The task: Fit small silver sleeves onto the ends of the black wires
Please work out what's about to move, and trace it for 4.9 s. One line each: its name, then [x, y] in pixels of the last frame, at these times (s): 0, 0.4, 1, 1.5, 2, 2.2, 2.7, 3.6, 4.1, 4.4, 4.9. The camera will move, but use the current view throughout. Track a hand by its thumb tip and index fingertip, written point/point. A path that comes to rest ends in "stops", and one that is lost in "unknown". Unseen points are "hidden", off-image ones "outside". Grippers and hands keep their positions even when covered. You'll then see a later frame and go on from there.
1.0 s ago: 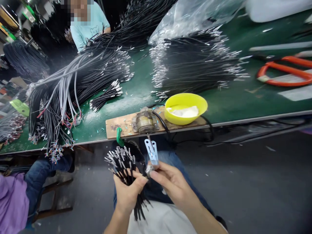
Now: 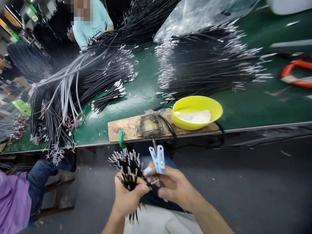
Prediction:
bundle of short black wires: [130, 177] [132, 180] [132, 184] [134, 187] [135, 190] [135, 191] [134, 195] [134, 197] [132, 197] [137, 197] [133, 198]
left hand: [150, 183]/[147, 191] [153, 187]/[152, 196] [152, 192]/[149, 199] [149, 189]/[147, 198] [153, 190]/[149, 197] [150, 185]/[147, 195] [148, 186]/[149, 195] [147, 186]/[142, 193] [146, 187]/[138, 190] [151, 192]/[147, 196] [144, 192]/[144, 199]
right hand: [158, 188]/[145, 177] [159, 184]/[156, 189] [154, 177]/[149, 177] [155, 182]/[152, 185] [153, 180]/[155, 192] [157, 180]/[160, 194] [155, 183]/[156, 196] [154, 190]/[156, 204] [152, 185]/[153, 193] [158, 191]/[156, 196] [155, 186]/[152, 191]

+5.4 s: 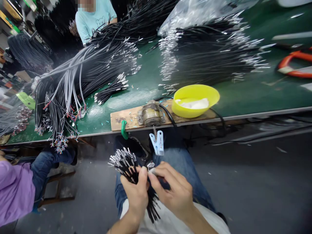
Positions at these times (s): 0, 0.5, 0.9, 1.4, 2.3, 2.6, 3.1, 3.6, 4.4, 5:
bundle of short black wires: [133, 177] [134, 173] [134, 175] [133, 168] [137, 165] [137, 171] [139, 176] [139, 177] [138, 177] [142, 178]
left hand: [144, 163]/[139, 171] [151, 170]/[147, 178] [152, 174]/[148, 181] [158, 174]/[149, 174] [163, 172]/[154, 173] [148, 166]/[151, 176] [151, 169]/[155, 181] [152, 169]/[153, 179] [150, 167]/[149, 177] [152, 171]/[154, 183]
right hand: [151, 173]/[151, 181] [155, 169]/[155, 176] [159, 164]/[155, 164] [161, 140]/[156, 150] [171, 133]/[168, 149] [168, 156]/[172, 170] [160, 168]/[159, 176] [159, 168]/[160, 173] [158, 171]/[157, 177] [163, 164]/[165, 174]

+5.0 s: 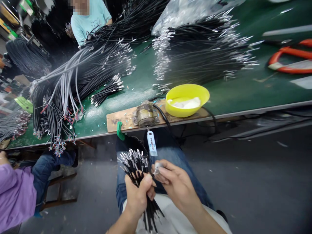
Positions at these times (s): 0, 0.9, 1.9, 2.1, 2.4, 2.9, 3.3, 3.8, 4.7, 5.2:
bundle of short black wires: [138, 179] [124, 166] [133, 169] [135, 174] [134, 179] [142, 181] [135, 181] [139, 183] [137, 183] [135, 181]
left hand: [147, 172]/[150, 184] [145, 167]/[141, 169] [150, 172]/[149, 178] [149, 169]/[151, 174] [148, 171]/[150, 171] [159, 185]/[158, 183] [147, 177]/[144, 184] [151, 178]/[146, 184] [152, 176]/[147, 184] [153, 176]/[144, 182]
right hand: [157, 164]/[160, 175] [150, 136]/[146, 150] [155, 149]/[153, 161] [151, 165]/[148, 167] [150, 165]/[150, 166] [144, 173]/[148, 180] [146, 169]/[154, 182] [150, 165]/[158, 181] [152, 167]/[160, 181] [151, 168]/[155, 178]

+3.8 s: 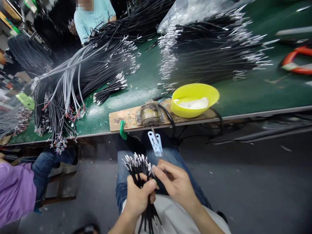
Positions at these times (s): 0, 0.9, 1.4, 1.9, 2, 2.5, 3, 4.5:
bundle of short black wires: [141, 183] [139, 183] [137, 181] [139, 177] [138, 176] [136, 173] [129, 164] [137, 174]
left hand: [154, 178]/[147, 184] [155, 176]/[149, 184] [156, 176]/[147, 182] [151, 171]/[150, 179] [152, 170]/[152, 182] [153, 167]/[148, 183] [154, 169]/[147, 170] [155, 172]/[153, 166]
right hand: [153, 165]/[161, 182] [155, 167]/[163, 182] [155, 168]/[158, 178] [158, 164]/[151, 169] [157, 166]/[150, 166] [154, 163]/[155, 171] [158, 133]/[162, 150] [156, 159]/[159, 166]

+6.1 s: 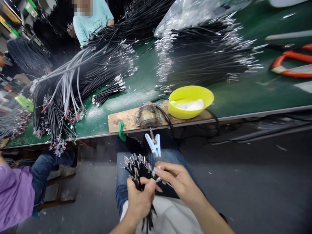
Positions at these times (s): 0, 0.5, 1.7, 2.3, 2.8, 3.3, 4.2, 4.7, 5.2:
bundle of short black wires: [140, 183] [140, 182] [138, 180] [137, 177] [128, 167] [131, 164] [141, 181] stops
left hand: [154, 179]/[157, 191] [149, 172]/[153, 185] [144, 169]/[150, 189] [151, 172]/[153, 181] [153, 171]/[151, 172] [154, 164]/[153, 168] [158, 180]/[161, 184] [152, 181]/[146, 182] [148, 175]/[149, 184]
right hand: [153, 167]/[163, 181] [152, 165]/[165, 181] [157, 166]/[153, 173] [157, 169]/[159, 176] [158, 135]/[154, 151] [150, 131]/[154, 144] [151, 173]/[149, 172] [148, 173]/[153, 182] [151, 169]/[157, 183]

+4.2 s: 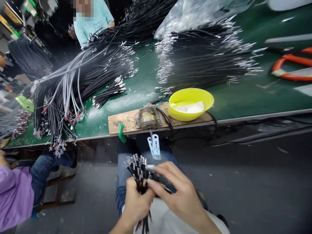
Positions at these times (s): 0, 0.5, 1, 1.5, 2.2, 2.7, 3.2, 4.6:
bundle of short black wires: [141, 183] [138, 185] [139, 184] [138, 184] [132, 179] [137, 179] [134, 172] [131, 164]
left hand: [158, 183]/[162, 187] [152, 184]/[146, 184] [148, 177]/[149, 186] [147, 177]/[149, 188] [141, 168]/[147, 181] [150, 172]/[147, 184] [156, 177]/[154, 179] [155, 165]/[154, 167]
right hand: [151, 175]/[149, 174] [148, 176]/[153, 185] [151, 171]/[157, 185] [151, 172]/[153, 183] [155, 172]/[157, 181] [153, 170]/[157, 178] [156, 166]/[162, 172] [147, 135]/[153, 145]

